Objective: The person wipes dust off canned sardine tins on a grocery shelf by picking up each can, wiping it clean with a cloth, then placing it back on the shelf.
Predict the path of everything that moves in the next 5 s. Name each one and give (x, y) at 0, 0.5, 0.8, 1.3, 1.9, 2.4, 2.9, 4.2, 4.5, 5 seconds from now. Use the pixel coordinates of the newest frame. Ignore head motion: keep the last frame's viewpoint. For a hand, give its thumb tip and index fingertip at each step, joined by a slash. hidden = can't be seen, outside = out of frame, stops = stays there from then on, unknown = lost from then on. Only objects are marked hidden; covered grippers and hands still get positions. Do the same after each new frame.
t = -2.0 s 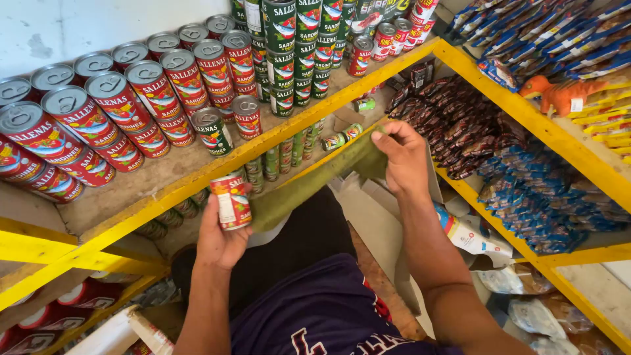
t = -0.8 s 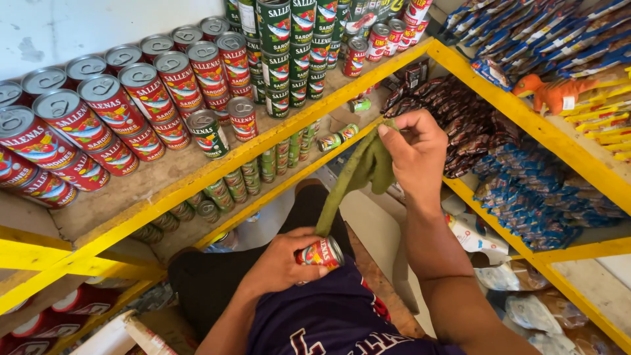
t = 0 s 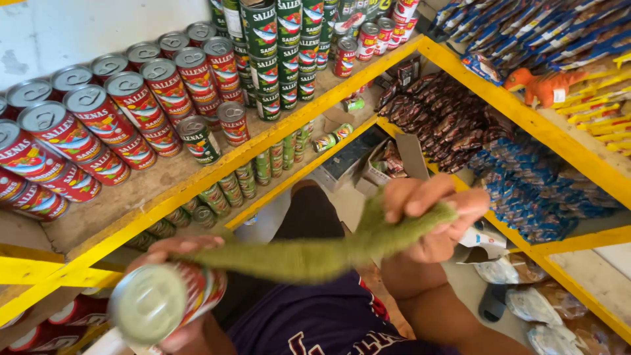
red sardine can: (170, 299) (233, 214) (229, 204) (288, 214) (305, 254) (292, 222) (276, 218) (268, 213) (277, 208) (281, 245)
olive green cloth: (325, 251) (274, 254) (280, 219) (318, 182) (316, 219) (316, 211) (306, 198) (291, 214) (300, 206) (306, 226)
left hand: (177, 337)/(158, 254) (224, 238)/(230, 178) (212, 213)/(226, 179) (282, 217)/(294, 204) (306, 257)/(307, 240) (292, 215)/(298, 217) (268, 212)/(279, 212) (259, 225)/(262, 206) (271, 231)/(270, 213) (262, 231)/(293, 234)
right hand: (431, 219)/(440, 206) (266, 200)/(248, 186) (286, 183)/(284, 181) (320, 149)/(324, 152) (339, 225)/(343, 220) (323, 192)/(329, 190) (314, 209)/(312, 197) (271, 242)/(292, 176) (278, 238)/(296, 172) (293, 257)/(274, 209)

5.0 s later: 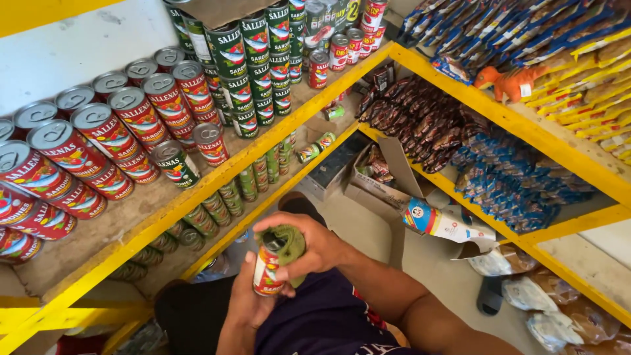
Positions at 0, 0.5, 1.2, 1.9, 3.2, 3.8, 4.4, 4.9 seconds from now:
red sardine can: (269, 266) (273, 266) (277, 255) (270, 246) (257, 253) (269, 266) (268, 266) (266, 262)
olive green cloth: (290, 247) (298, 248) (300, 236) (294, 223) (273, 263) (272, 238) (267, 231) (263, 231)
left hand: (248, 255)/(280, 254) (248, 269)/(284, 262) (285, 270)/(278, 250) (284, 260)/(258, 246) (252, 269)/(255, 254) (263, 275)/(262, 258) (258, 273)/(262, 259) (253, 265)/(252, 240)
right hand: (279, 279)/(256, 232) (288, 277)/(264, 233) (290, 260)/(272, 219) (282, 245)/(273, 201) (261, 267)/(267, 212) (265, 244)/(264, 202) (260, 238)/(258, 197) (263, 230)/(260, 189)

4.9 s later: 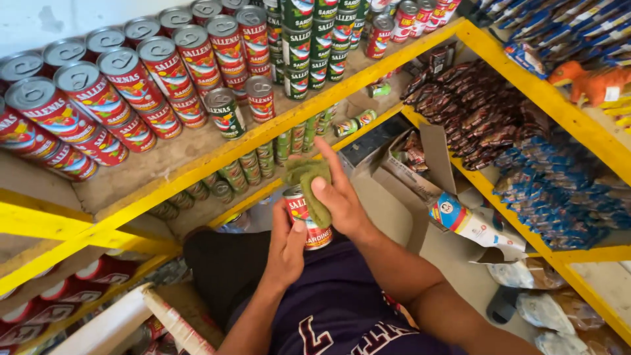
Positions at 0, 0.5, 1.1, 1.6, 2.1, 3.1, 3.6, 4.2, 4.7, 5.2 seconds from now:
red sardine can: (308, 218) (295, 205) (292, 212) (292, 206) (296, 221) (304, 222) (301, 218) (292, 217) (289, 226) (272, 220)
olive green cloth: (312, 187) (309, 218) (305, 227) (304, 221) (307, 199) (310, 181) (308, 185) (306, 185) (295, 194) (279, 198)
left hand: (296, 219)/(297, 194) (280, 206)/(292, 186) (277, 212)/(290, 195) (279, 210)/(287, 192) (285, 215)/(293, 198) (289, 215)/(295, 198) (287, 213)/(292, 195) (271, 210)/(285, 190) (273, 218)/(277, 191) (256, 211)/(255, 187)
right hand: (314, 186)/(314, 144) (319, 214)/(318, 170) (307, 229)/(316, 178) (304, 220)/(313, 170) (308, 207)/(316, 160) (315, 189)/(314, 151) (310, 192)/(308, 152) (314, 178)/(298, 156) (298, 195)/(293, 157) (275, 204)/(278, 161)

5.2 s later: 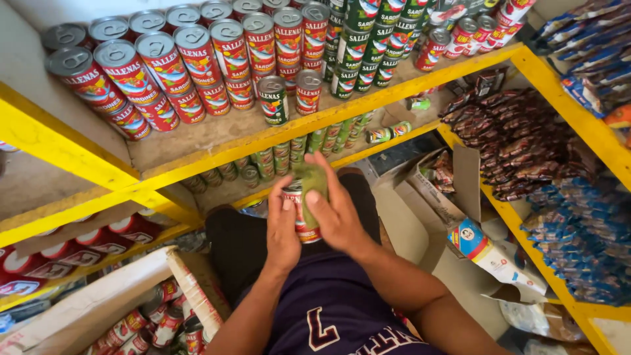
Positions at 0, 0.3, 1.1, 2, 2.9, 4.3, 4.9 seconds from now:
olive green cloth: (314, 191) (303, 211) (304, 216) (321, 208) (294, 223) (314, 236) (316, 225)
left hand: (288, 200)/(290, 177) (282, 200)/(282, 183) (278, 194)/(293, 183) (293, 206)/(286, 184) (279, 206)/(285, 186) (275, 214)/(276, 189) (307, 232)/(289, 203)
right hand: (310, 196)/(318, 156) (300, 215)/(315, 168) (306, 226)/(321, 178) (312, 219)/(318, 173) (296, 233)/(311, 184) (309, 252)/(330, 201) (319, 234)/(333, 185)

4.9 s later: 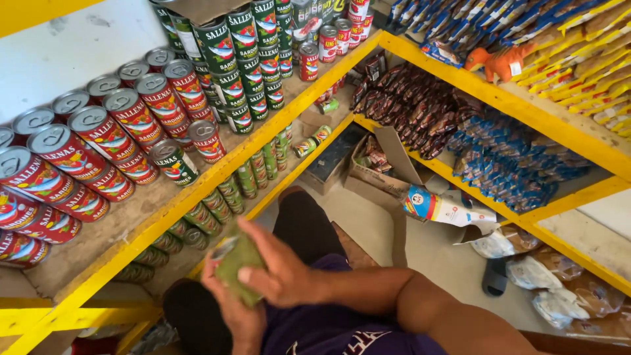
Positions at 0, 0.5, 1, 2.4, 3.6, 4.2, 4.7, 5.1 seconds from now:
red sardine can: (230, 261) (224, 264) (227, 263) (253, 283) (262, 259) (233, 234) (233, 248) (230, 247)
olive green cloth: (242, 267) (239, 278) (243, 280) (247, 253) (273, 230) (246, 258) (247, 265) (247, 267)
left hand: (243, 275)/(217, 255) (226, 277)/(212, 250) (225, 276)/(223, 246) (233, 269)/(234, 241) (276, 265)/(249, 247) (208, 240)/(215, 211) (253, 257)/(216, 232) (215, 258)/(214, 233)
right hand: (247, 274)/(245, 221) (243, 283)/(238, 231) (248, 287)/(242, 238) (245, 262)/(229, 224) (268, 236)/(252, 220) (251, 270)/(245, 221) (253, 271)/(248, 224) (255, 271)/(248, 231)

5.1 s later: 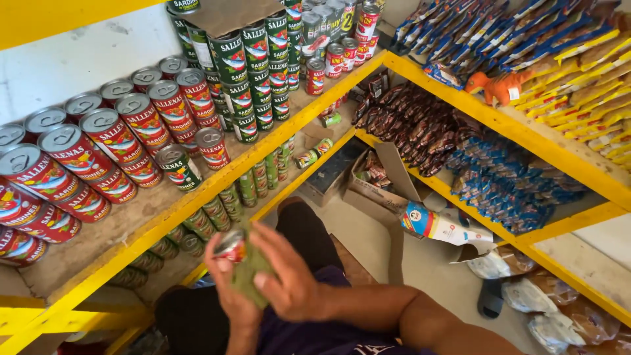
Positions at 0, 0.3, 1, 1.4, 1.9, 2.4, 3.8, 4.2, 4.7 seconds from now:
red sardine can: (235, 252) (262, 269) (263, 287) (261, 290) (269, 276) (278, 285) (272, 283) (268, 292) (259, 299)
olive green cloth: (252, 271) (264, 239) (252, 258) (264, 264) (273, 249) (275, 256) (266, 257) (260, 269) (262, 275)
left hand: (220, 262)/(219, 237) (248, 267)/(236, 239) (247, 268)/(234, 244) (246, 271)/(249, 269) (239, 268)/(274, 261) (254, 275)/(280, 261) (259, 274)/(260, 257) (242, 276)/(252, 258) (235, 275)/(263, 263)
right hand: (260, 276)/(256, 236) (268, 239)/(253, 216) (259, 262)/(256, 232) (263, 273)/(254, 243) (269, 257)/(258, 230) (272, 264)/(254, 238) (265, 263)/(253, 237) (260, 275)/(251, 256) (258, 290)/(253, 253)

